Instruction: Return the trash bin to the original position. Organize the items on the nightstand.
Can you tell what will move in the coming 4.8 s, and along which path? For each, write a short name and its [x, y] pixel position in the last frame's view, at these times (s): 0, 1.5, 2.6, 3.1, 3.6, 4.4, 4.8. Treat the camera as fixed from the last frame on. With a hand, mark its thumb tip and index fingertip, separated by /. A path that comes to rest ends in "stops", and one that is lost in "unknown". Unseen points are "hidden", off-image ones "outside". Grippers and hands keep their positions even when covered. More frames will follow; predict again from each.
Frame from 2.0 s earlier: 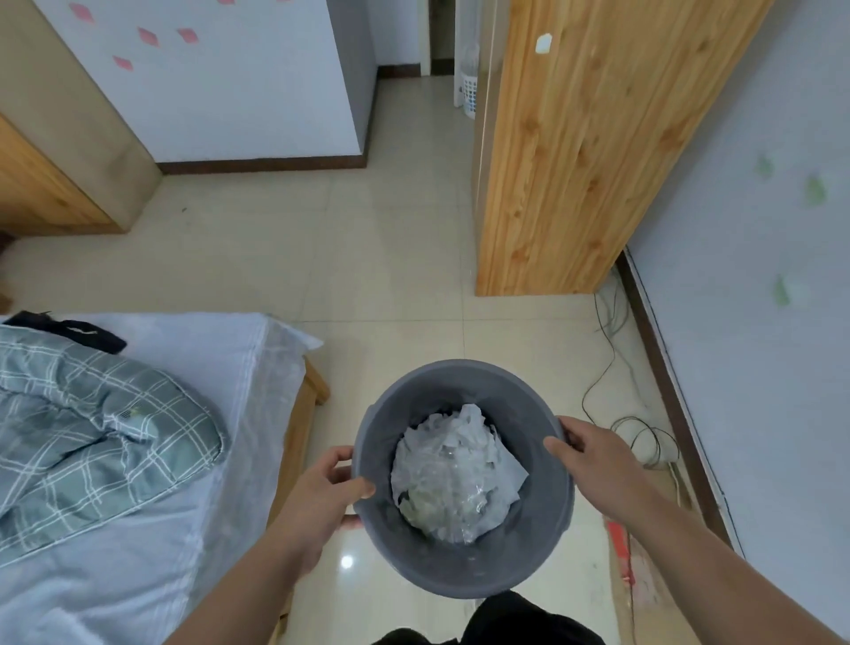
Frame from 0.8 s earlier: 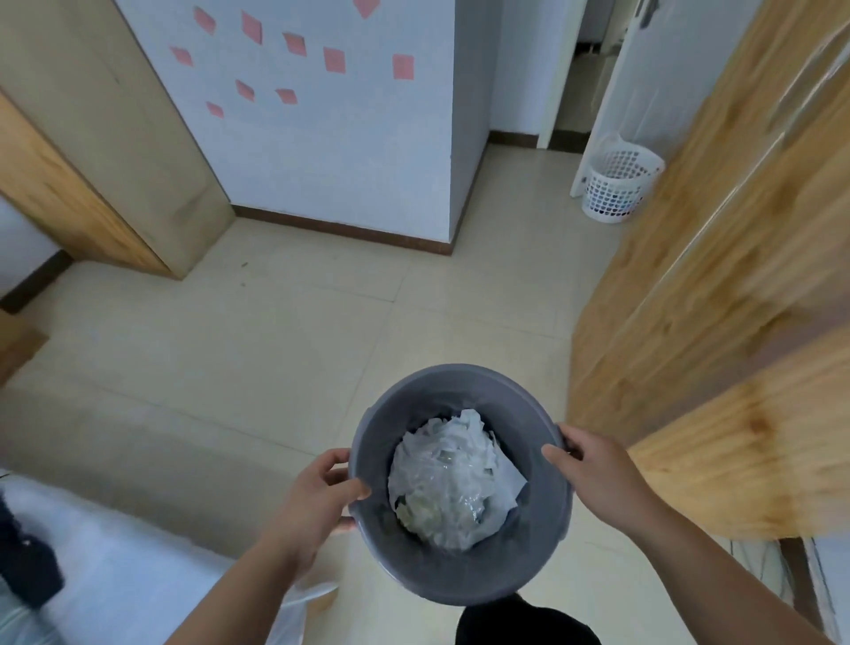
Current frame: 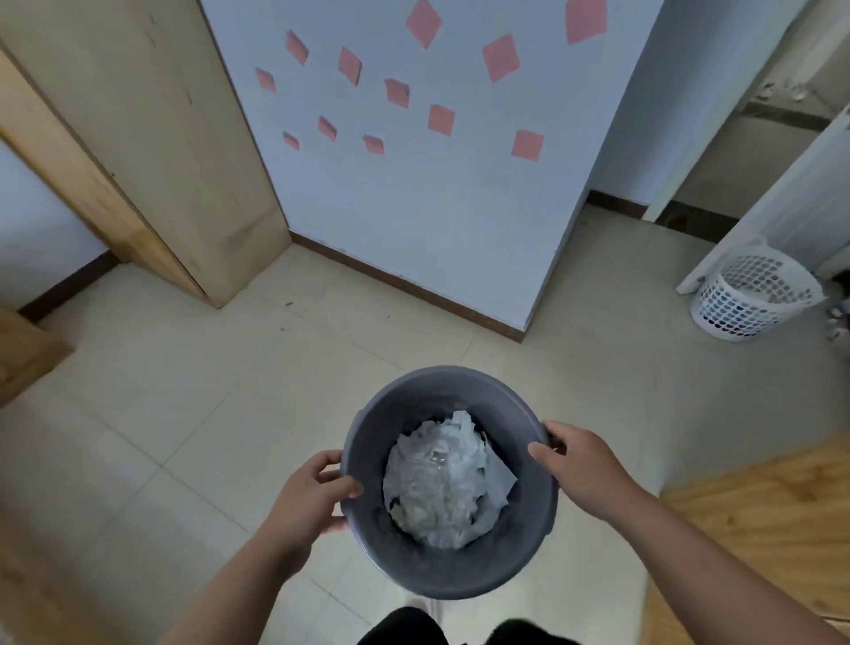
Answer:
gray trash bin with paper waste: [449, 481] [425, 261] [430, 322] stops
left hand: [355, 495]/[364, 467] [376, 228]/[379, 223] [396, 303]/[398, 299] [391, 288]/[391, 283] [342, 194]/[353, 197] [306, 288]/[318, 276] [420, 449]/[419, 432]
right hand: [535, 447]/[531, 458] [459, 214]/[451, 200] [454, 300]/[453, 301] [462, 292]/[463, 297] [450, 212]/[447, 217] [404, 203]/[405, 209] [381, 285]/[382, 290]

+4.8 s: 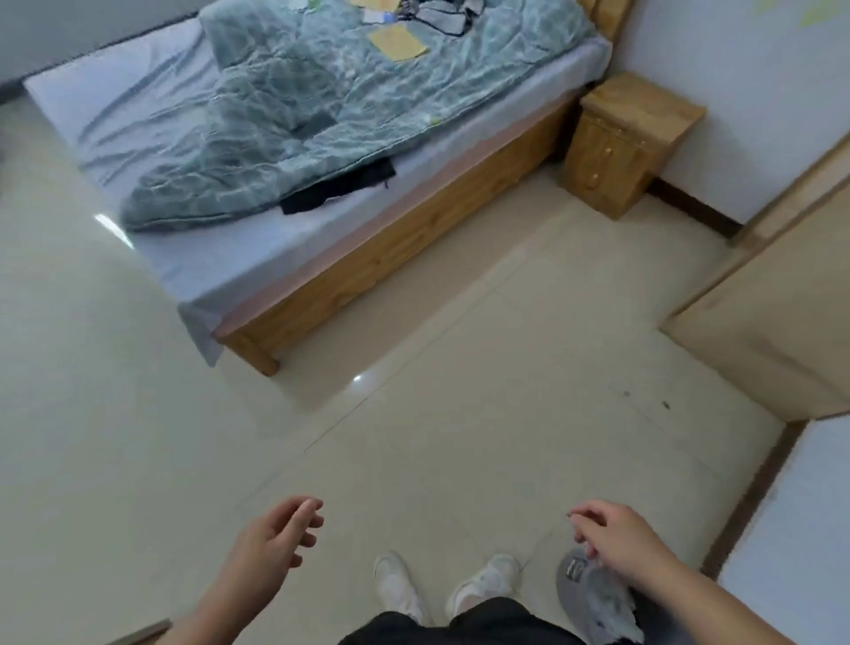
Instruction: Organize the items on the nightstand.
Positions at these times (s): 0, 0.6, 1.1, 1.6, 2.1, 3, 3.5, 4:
left hand: [307, 506]/[324, 511] [156, 585]/[171, 575] [39, 628]/[49, 614] outside outside outside outside outside
right hand: [581, 531]/[572, 531] [424, 460]/[421, 466] [198, 356]/[197, 364] [137, 322]/[134, 329] outside outside outside outside

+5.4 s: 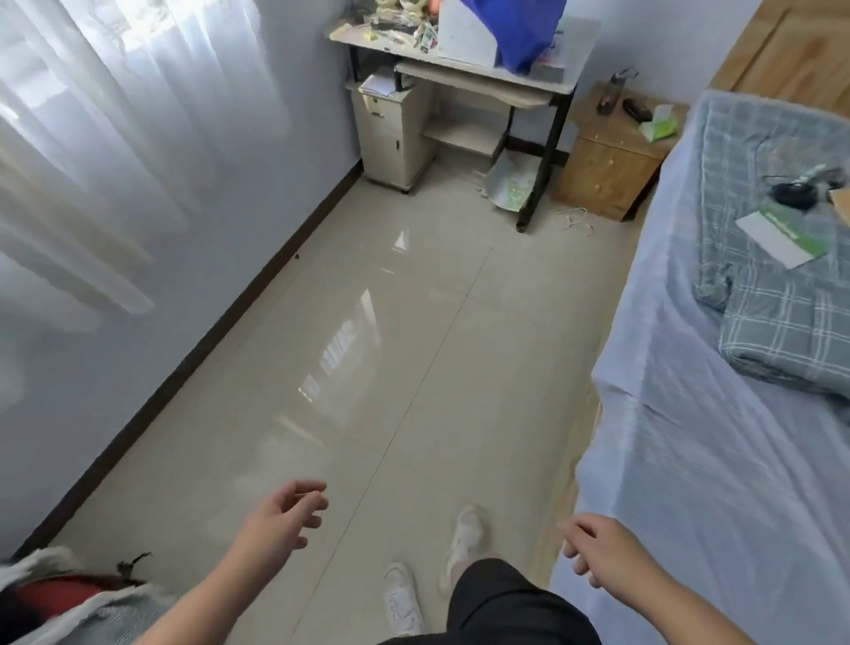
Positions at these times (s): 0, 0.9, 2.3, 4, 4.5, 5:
left hand: [315, 502]/[324, 496] [454, 248]/[461, 246] [587, 79]/[594, 78] [593, 171]/[596, 170] [575, 222]/[572, 222] [572, 216]/[572, 218]
right hand: [567, 532]/[572, 561] [620, 257]/[613, 265] [700, 91]/[695, 98] [626, 166]/[623, 167] unknown

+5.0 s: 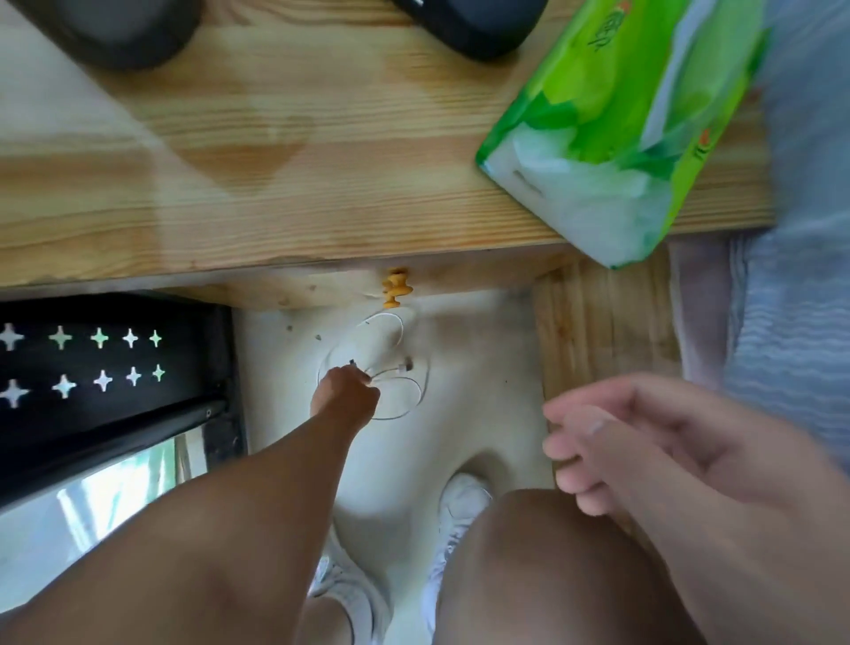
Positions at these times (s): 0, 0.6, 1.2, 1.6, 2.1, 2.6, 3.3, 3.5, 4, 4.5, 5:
white charging cable: [376, 366] [386, 494] hidden hidden hidden outside outside outside outside outside outside
green tissue pack: [624, 113] [624, 113] [624, 113] [624, 113] [617, 111] [576, 166] outside outside outside outside outside
black glasses case: [471, 16] [471, 16] [471, 16] [471, 16] [471, 16] outside outside outside outside outside outside
left hand: [366, 393]/[371, 379] [343, 567]/[370, 502] unknown

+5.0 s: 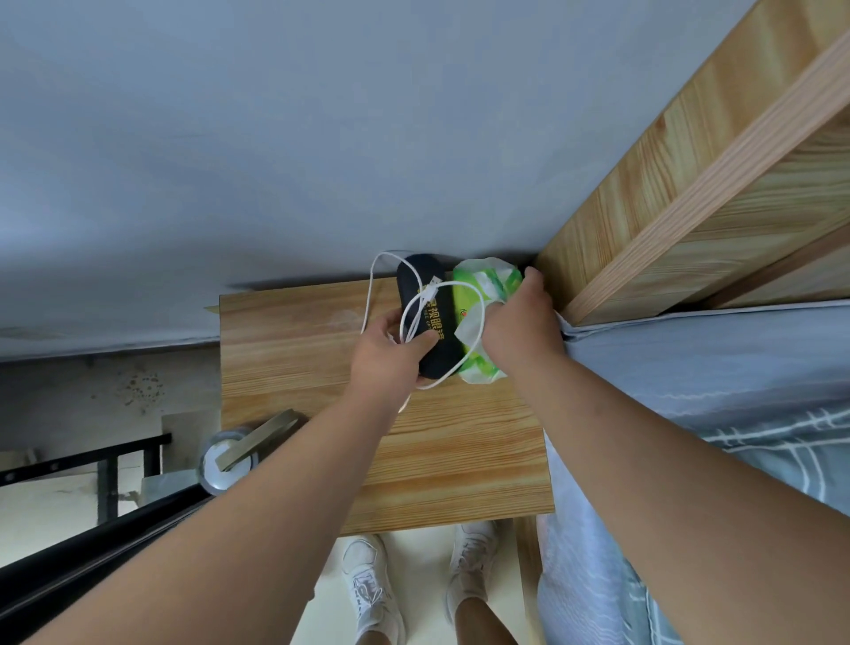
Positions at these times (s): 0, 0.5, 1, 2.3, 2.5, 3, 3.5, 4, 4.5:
white charging cable: [418, 323] [410, 330] [344, 333] [407, 336] [407, 337] [395, 339] stops
gray water bottle with strap: [246, 456] [246, 456] [246, 456] [246, 456] [246, 456] [246, 456] [246, 456] [246, 435] [258, 326]
left hand: [435, 338]/[416, 319] [407, 331]/[415, 336] [337, 346]/[332, 324] [394, 315]/[382, 308] [394, 317]/[382, 307] [401, 363]/[359, 323] [285, 518]/[261, 520] [294, 452]/[248, 411] [302, 348]/[253, 309]
right hand: [506, 307]/[526, 271] [496, 325]/[519, 278] [491, 324]/[506, 284] [488, 325]/[499, 289] [492, 333]/[500, 296] [498, 343]/[501, 312] [447, 516]/[468, 545] [466, 532]/[468, 562] [455, 475]/[457, 500]

